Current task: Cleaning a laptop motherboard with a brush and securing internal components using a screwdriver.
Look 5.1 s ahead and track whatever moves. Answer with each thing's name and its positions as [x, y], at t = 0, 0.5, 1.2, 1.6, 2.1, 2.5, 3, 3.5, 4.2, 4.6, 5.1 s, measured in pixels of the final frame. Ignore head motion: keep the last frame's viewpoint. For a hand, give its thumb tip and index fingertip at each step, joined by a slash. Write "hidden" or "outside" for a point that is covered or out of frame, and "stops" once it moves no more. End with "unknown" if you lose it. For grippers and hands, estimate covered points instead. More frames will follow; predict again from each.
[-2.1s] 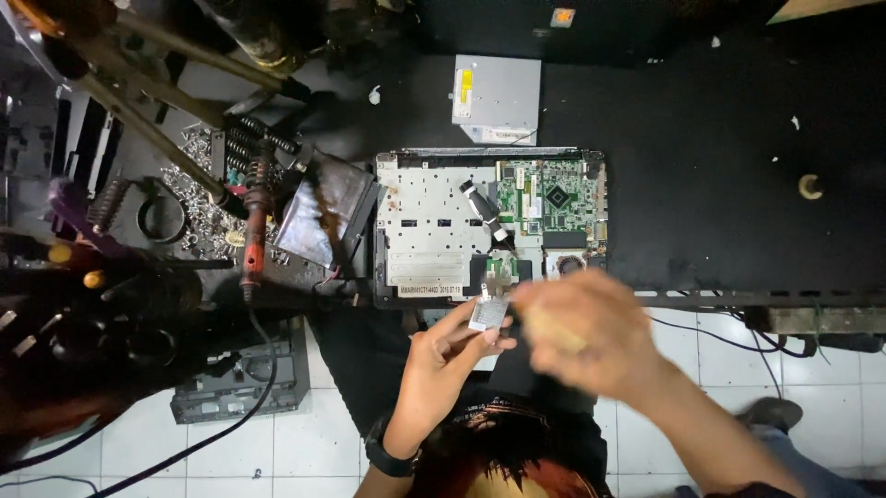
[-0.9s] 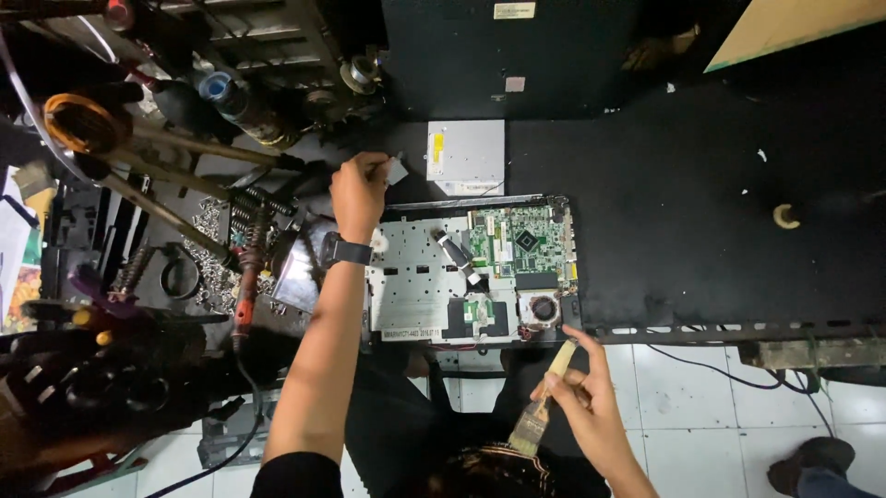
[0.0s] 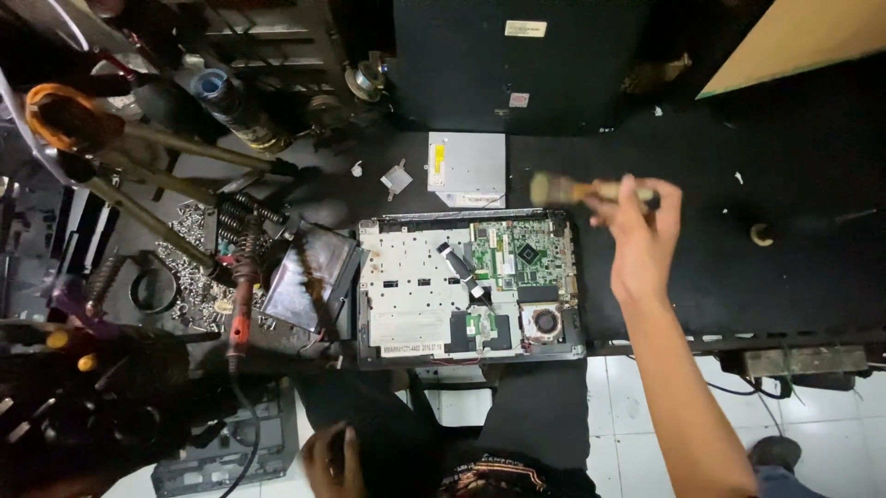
wooden-handled paintbrush: [592, 191] [524, 153] stops
black and white screwdriver: [461, 270] [461, 270] [461, 270] [456, 263] [570, 263] [645, 304] [645, 304] [611, 331] [590, 344] [594, 344] [587, 352]
left hand: [349, 430]/[347, 426] [342, 440]/[318, 439] stops
right hand: [625, 184]/[634, 185] [547, 146]/[564, 153] [529, 180]/[528, 183] [452, 276]/[447, 238] [577, 255]/[587, 223] [624, 308]/[680, 287] [621, 306]/[679, 293] [589, 335]/[634, 322] [569, 341]/[606, 340] [579, 349]/[611, 340] [576, 352]/[605, 352]

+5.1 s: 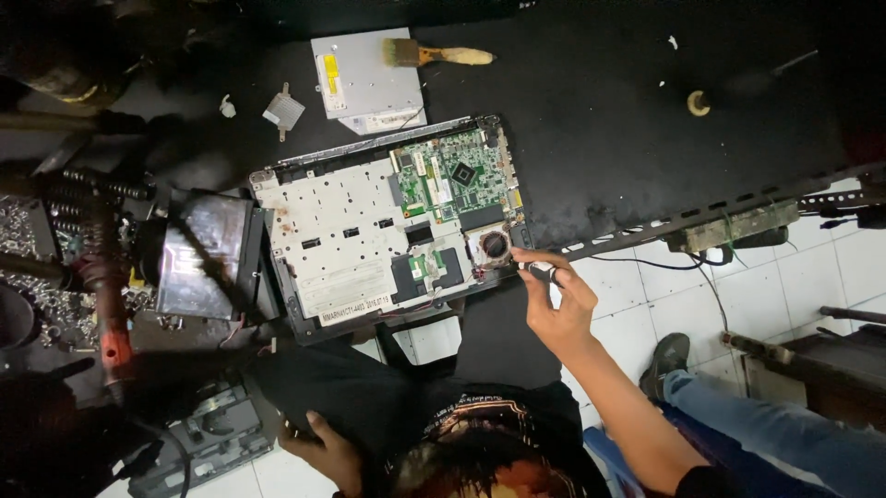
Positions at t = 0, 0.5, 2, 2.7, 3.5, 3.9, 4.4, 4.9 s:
black and white screwdriver: [541, 271] [547, 260] [553, 259] [548, 259] [573, 261] [552, 255] [572, 246] [579, 243]
left hand: [308, 415]/[285, 419] [307, 417]/[286, 420] [307, 418]/[283, 418] [308, 419]/[285, 422] [476, 318]/[491, 302] [467, 306]/[476, 304] [345, 105]/[345, 103] [337, 94]/[342, 92]
right hand: [530, 272]/[560, 269] [523, 265]/[572, 256] [535, 265]/[573, 246] [518, 265]/[576, 251] [544, 284]/[614, 233] [520, 283]/[590, 225] [534, 272]/[605, 221] [542, 267]/[609, 221]

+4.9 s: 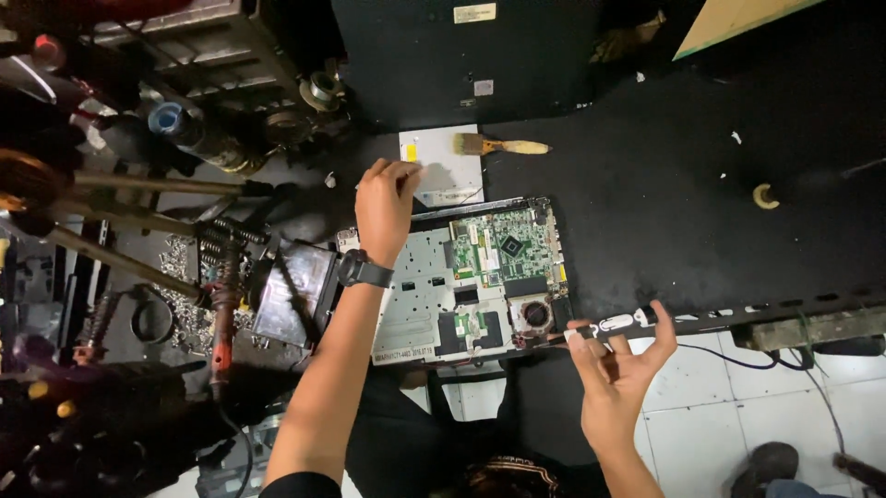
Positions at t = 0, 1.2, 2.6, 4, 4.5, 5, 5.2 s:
black and white screwdriver: [615, 322] [593, 288] [456, 168] [603, 272] [612, 335] [589, 337] [571, 333]
left hand: [415, 174]/[420, 172] [559, 467]/[595, 416] [419, 256]/[405, 206] [411, 175]/[415, 169] unknown
right hand: [575, 340]/[647, 305] [572, 297]/[632, 271] [441, 188]/[474, 135] [581, 285]/[642, 249] [588, 339]/[661, 313] [565, 342]/[642, 334] [549, 337]/[606, 320]

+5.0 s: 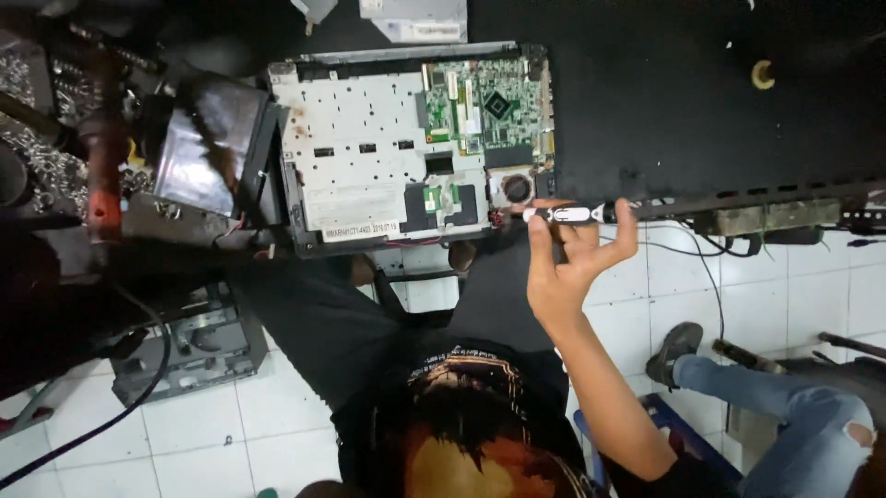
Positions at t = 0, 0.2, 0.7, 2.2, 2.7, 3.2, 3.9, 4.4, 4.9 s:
black and white screwdriver: [568, 214] [550, 209] [539, 200] [517, 212] [523, 204] [525, 204] [522, 213] stops
left hand: [570, 472]/outside [468, 426]/[477, 483] [298, 360]/[302, 346] [311, 353]/[277, 344] stops
right hand: [538, 222]/[627, 207] [524, 215]/[592, 192] [512, 216]/[566, 189] [498, 221]/[532, 196] [502, 223]/[544, 193] [504, 217]/[545, 194] [501, 222]/[545, 201] [495, 220]/[543, 200] [499, 219]/[536, 195]

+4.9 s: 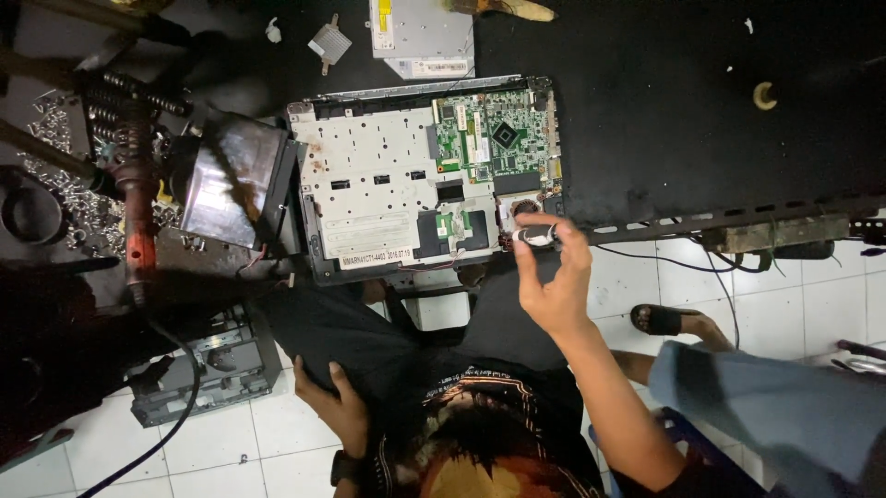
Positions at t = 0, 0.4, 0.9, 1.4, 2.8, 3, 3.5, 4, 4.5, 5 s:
black and white screwdriver: [537, 235] [545, 233] [565, 226] [594, 248] [595, 226] [593, 225] [610, 217] [606, 182] [562, 195] [571, 203]
left hand: [330, 367]/[297, 360] [310, 370]/[285, 357] [301, 355]/[299, 338] [476, 294]/[496, 290] [383, 24]/[380, 22] [383, 24]/[381, 19] [374, 21]/[377, 21] [395, 319]/[401, 339] [326, 358]/[302, 356] [342, 331]/[326, 327]
right hand: [517, 242]/[556, 223] [521, 242]/[568, 220] [533, 238]/[598, 212] [546, 271]/[654, 212] [555, 246]/[634, 203] [555, 246]/[634, 202] [578, 229]/[663, 192] [590, 190]/[613, 140] [554, 198]/[545, 167] [554, 190]/[551, 181]

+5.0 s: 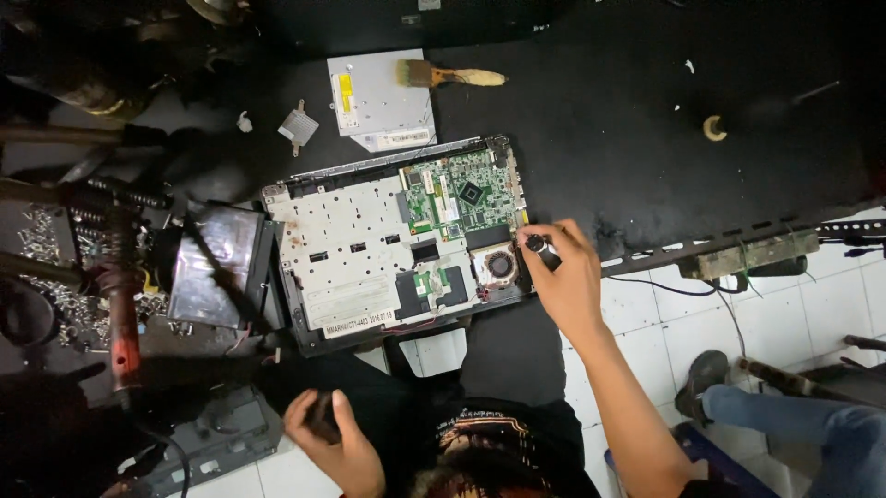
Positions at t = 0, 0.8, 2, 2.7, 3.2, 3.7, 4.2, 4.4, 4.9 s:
black and white screwdriver: [543, 250] [548, 249] [546, 244] [534, 248] [540, 246] [534, 291] [553, 418] [553, 426] [562, 448]
laptop cooling fan: [497, 264] [497, 264] [497, 264] [496, 261] [492, 261] [447, 298] [423, 387] [421, 394] [419, 397]
left hand: [333, 397]/[317, 394] [521, 255]/[512, 232] [530, 263]/[511, 235] [497, 253]/[494, 232] [490, 258]/[486, 252] [428, 308]/[458, 301] [460, 403]/[454, 383] [456, 406]/[456, 390] [456, 406]/[453, 395]
right hand: [524, 240]/[521, 231] [528, 235]/[523, 232] [527, 241]/[521, 230] [518, 246]/[524, 240] [514, 240]/[517, 241] [489, 281]/[484, 279] [487, 384]/[474, 374] [487, 385]/[476, 371] [492, 410]/[493, 375]

